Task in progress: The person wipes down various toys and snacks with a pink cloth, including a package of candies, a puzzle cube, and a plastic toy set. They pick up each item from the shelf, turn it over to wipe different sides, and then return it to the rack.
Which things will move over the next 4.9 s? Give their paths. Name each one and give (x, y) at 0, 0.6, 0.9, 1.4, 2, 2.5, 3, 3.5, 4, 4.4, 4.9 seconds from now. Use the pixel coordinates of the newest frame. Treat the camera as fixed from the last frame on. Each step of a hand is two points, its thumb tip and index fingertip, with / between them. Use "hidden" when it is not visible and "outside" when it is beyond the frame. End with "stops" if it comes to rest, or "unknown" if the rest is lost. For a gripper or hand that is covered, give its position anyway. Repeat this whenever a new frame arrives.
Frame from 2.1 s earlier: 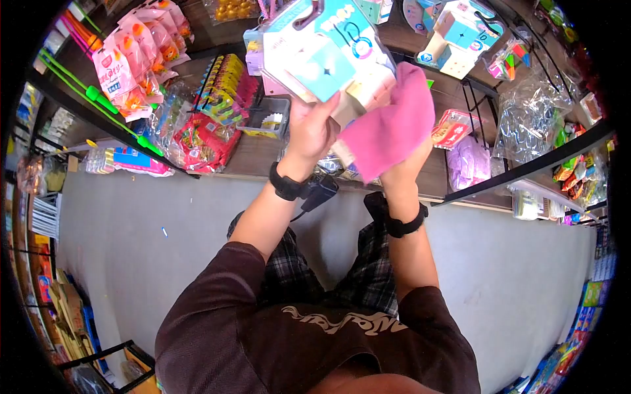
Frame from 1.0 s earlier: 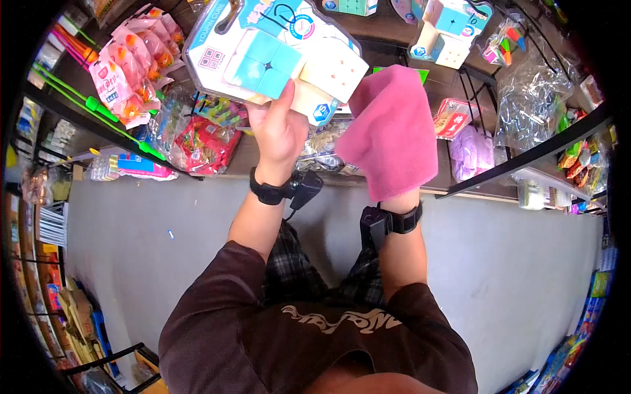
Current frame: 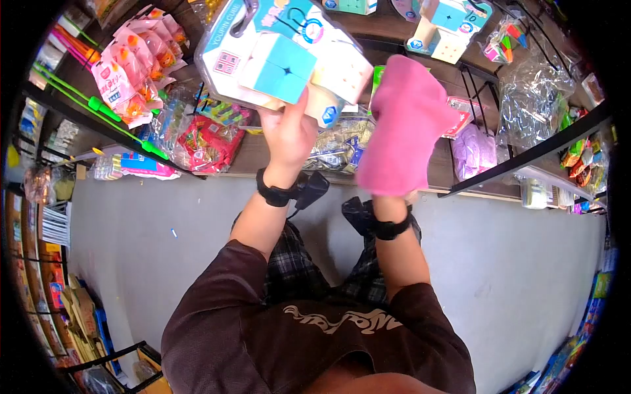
pink cloth: (404, 126) (403, 116) (371, 119) (403, 112) (404, 129) (395, 127) (385, 121) (374, 132) (395, 113) (405, 105) (403, 115)
puzzle cube pack with blue cube, marked 10: (288, 61) (360, 95) (305, 62) (306, 57) (348, 51) (308, 64) (353, 69) (323, 64) (368, 87) (374, 91) (384, 77)
left hand: (299, 88)/(280, 59) (356, 130)/(332, 76) (320, 107)/(320, 76) (308, 83)/(299, 50) (364, 102)/(310, 49) (286, 82)/(315, 47) (339, 95)/(328, 47) (279, 78)/(304, 58) (342, 104)/(359, 80) (352, 108)/(372, 94) (362, 112)/(373, 91)
right hand: (356, 117)/(364, 101) (350, 102)/(366, 80) (345, 115)/(349, 83) (371, 98)/(382, 73) (377, 102)/(394, 79) (365, 117)/(375, 94) (353, 114)/(362, 92) (371, 111)/(372, 98) (394, 86)/(401, 71) (396, 87)/(407, 68) (400, 80)/(407, 60)

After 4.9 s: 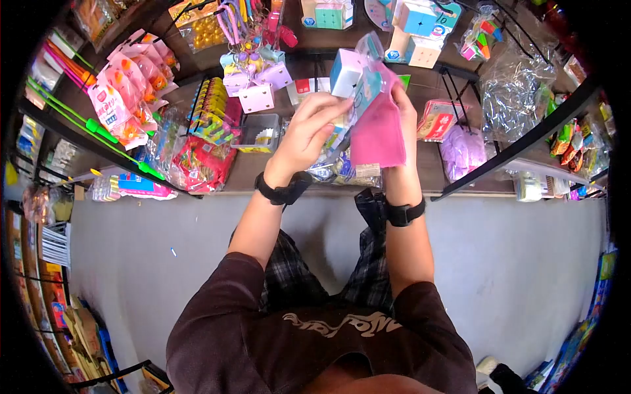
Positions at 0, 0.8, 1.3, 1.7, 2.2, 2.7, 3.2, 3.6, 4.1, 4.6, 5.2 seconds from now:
pink cloth: (380, 123) (436, 114) (426, 99) (454, 79) (461, 75) (498, 114) (482, 114) (511, 108) (481, 132) (476, 150) (455, 152)
puzzle cube pack with blue cube, marked 10: (357, 89) (388, 107) (408, 67) (433, 55) (438, 53) (430, 36) stops
puzzle cube pack with white and green cubes, marked 12: (327, 13) (327, 13) (327, 13) (327, 13) (327, 13) (327, 13) (327, 13) outside outside outside (333, 16)
left hand: (338, 124)/(348, 103) (357, 142)/(377, 129) (393, 107)/(367, 49) (421, 67)/(405, 16) (428, 66)/(413, 16) (425, 55)/(403, 8) (365, 23)/(339, 4) (340, 6)/outside (341, 8)/(314, 3) (337, 17)/(307, 3) (343, 44)/(311, 22)
right hand: (374, 90)/(379, 70) (399, 102)/(398, 82) (440, 81)/(443, 71) (465, 55)/(465, 48) (475, 53)/(471, 47) (515, 82)/(507, 63) (481, 93)/(488, 81) (495, 108)/(526, 101) (458, 115)/(485, 100) (459, 116)/(474, 102) (437, 118)/(447, 109)

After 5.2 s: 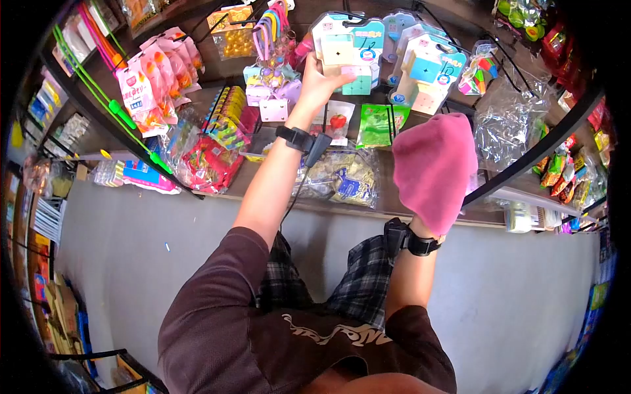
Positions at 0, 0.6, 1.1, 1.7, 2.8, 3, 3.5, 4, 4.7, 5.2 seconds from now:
pink cloth: (436, 167) (415, 162) (381, 156) (362, 139) (334, 124) (332, 136) (341, 137) (347, 154) (342, 165) (332, 158)
puzzle cube pack with white and green cubes, marked 12: (349, 54) (350, 64) (357, 107) (327, 113) (289, 107) (281, 112) (312, 109) (306, 111) (315, 112) (308, 115)
left hand: (354, 73)/(330, 50) (357, 92)/(335, 64) (358, 142)/(329, 104) (344, 152)/(322, 103) (292, 142)/(286, 111) (267, 136)/(276, 106) (311, 125)/(286, 90) (291, 108)/(265, 89) (311, 146)/(289, 92) (292, 128)/(298, 95)
right hand: (423, 140)/(430, 132) (405, 136)/(405, 134) (357, 149)/(361, 141) (349, 133)/(356, 120) (309, 133)/(316, 118) (330, 123)/(333, 112) (341, 119)/(347, 105) (355, 137)/(348, 130) (324, 160)/(328, 141) (321, 160)/(320, 152)

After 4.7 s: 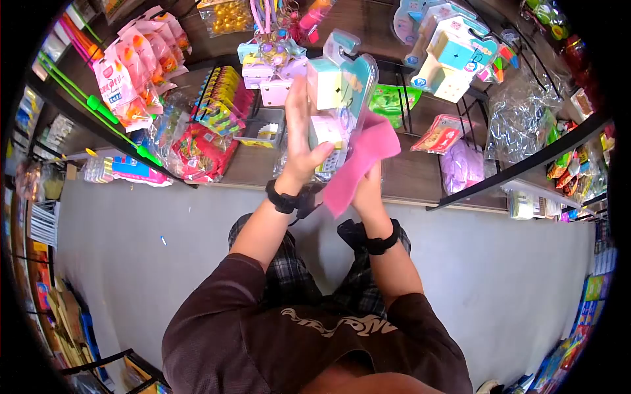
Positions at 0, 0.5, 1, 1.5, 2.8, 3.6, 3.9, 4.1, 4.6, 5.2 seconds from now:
pink cloth: (361, 160) (352, 152) (383, 114) (412, 138) (407, 121) (469, 137) (465, 142) (467, 145) (458, 141) (436, 120)
puzzle cube pack with white and green cubes, marked 12: (340, 100) (328, 102) (345, 125) (369, 111) (396, 88) (442, 117) (437, 118) (438, 121) (427, 125) (399, 110)
purple pack of colorful toys: (315, 14) (315, 14) (315, 14) (315, 14) (315, 14) (315, 14) (325, 1) outside outside (318, 73)
left hand: (331, 142)/(298, 72) (305, 118)/(309, 75) (320, 140)/(339, 88) (351, 157)/(337, 91) (381, 143)/(375, 96) (370, 42)/(373, 22) (335, 32)/(327, 15) (341, 23)/(326, 3) (351, 28)/(352, 4) (314, 116)/(291, 75)
right hand: (340, 153)/(344, 131) (339, 155)/(338, 146) (361, 116)/(370, 92) (391, 113)/(383, 89) (371, 141)/(398, 110) (469, 117)/(476, 111) (469, 122)/(470, 120) (472, 123)/(475, 120) (459, 122)/(465, 115) (424, 106)/(441, 94)

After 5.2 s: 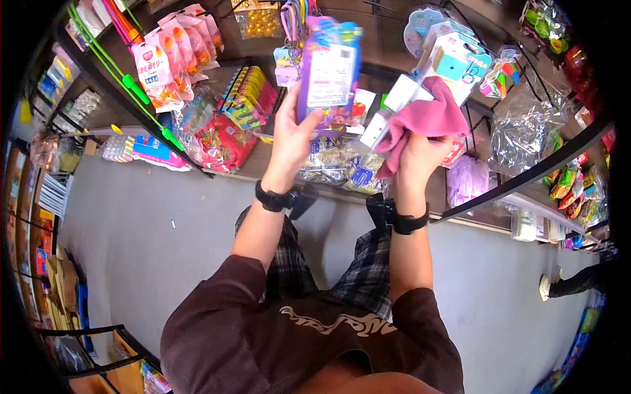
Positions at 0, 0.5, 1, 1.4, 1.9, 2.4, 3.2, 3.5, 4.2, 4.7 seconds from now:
pink cloth: (426, 120) (357, 93) (351, 77) (348, 80) (378, 113) (388, 95) (376, 93) (376, 95) (385, 91) (390, 88)
puzzle cube pack with white and green cubes, marked 12: (394, 110) (332, 71) (317, 62) (303, 61) (356, 67) (367, 52) (353, 50) (355, 52) (373, 43) (373, 44)
purple pack of colorful toys: (329, 77) (319, 65) (315, 40) (289, 30) (309, 32) (328, 58) (308, 52) (310, 54) (329, 55) (335, 77)
left hand: (323, 110)/(308, 76) (343, 129)/(316, 74) (309, 105)/(299, 67) (280, 81)/(282, 64) (321, 63)/(320, 48) (346, 96)/(332, 69) (339, 90)/(324, 70) (338, 91)/(326, 70) (341, 93)/(335, 63) (341, 92)/(330, 66)
right hand: (416, 107)/(431, 99) (338, 95)/(355, 72) (333, 86)/(339, 63) (339, 96)/(341, 72) (354, 118)/(378, 97) (373, 90)/(407, 71) (363, 89)/(388, 69) (364, 91)/(389, 73) (384, 76)/(413, 61) (403, 76)/(411, 63)

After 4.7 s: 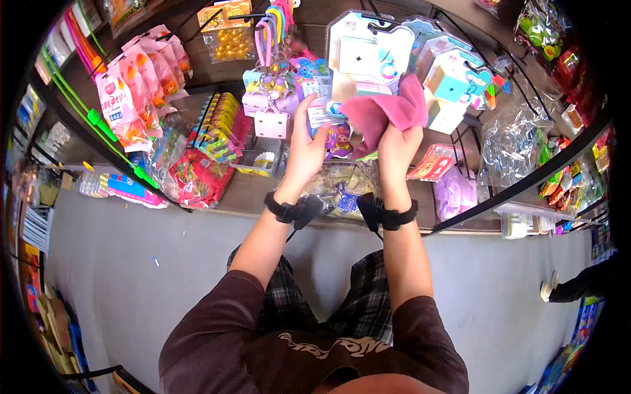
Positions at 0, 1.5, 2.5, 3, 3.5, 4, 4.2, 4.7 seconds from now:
pink cloth: (385, 116) (455, 133) (390, 116) (390, 105) (450, 124) (456, 102) (445, 102) (471, 130)
puzzle cube pack with blue cube, marked 10: (456, 91) (448, 99) (369, 78) (367, 64) (360, 34) stops
puzzle cube pack with blue cube, marked 10: hidden hidden (450, 66) (450, 66) (450, 66) (441, 69) (433, 67) (456, 100)
purple pack of colorful toys: (321, 106) (322, 136) (300, 114) (319, 122) (376, 102) (378, 63) (382, 59) (349, 115)
left hand: (329, 123)/(314, 93) (326, 158)/(311, 119) (323, 158)/(278, 97) (340, 158)/(288, 103) (375, 142)/(360, 73) (384, 92)/(359, 39) (386, 86)/(361, 39) (364, 156)/(343, 99)
right hand: (400, 102)/(407, 86) (469, 113)/(478, 102) (405, 91)/(416, 75) (402, 85)/(407, 70) (476, 118)/(473, 104) (470, 80)/(467, 75) (463, 77)/(462, 72) (486, 110)/(497, 97)

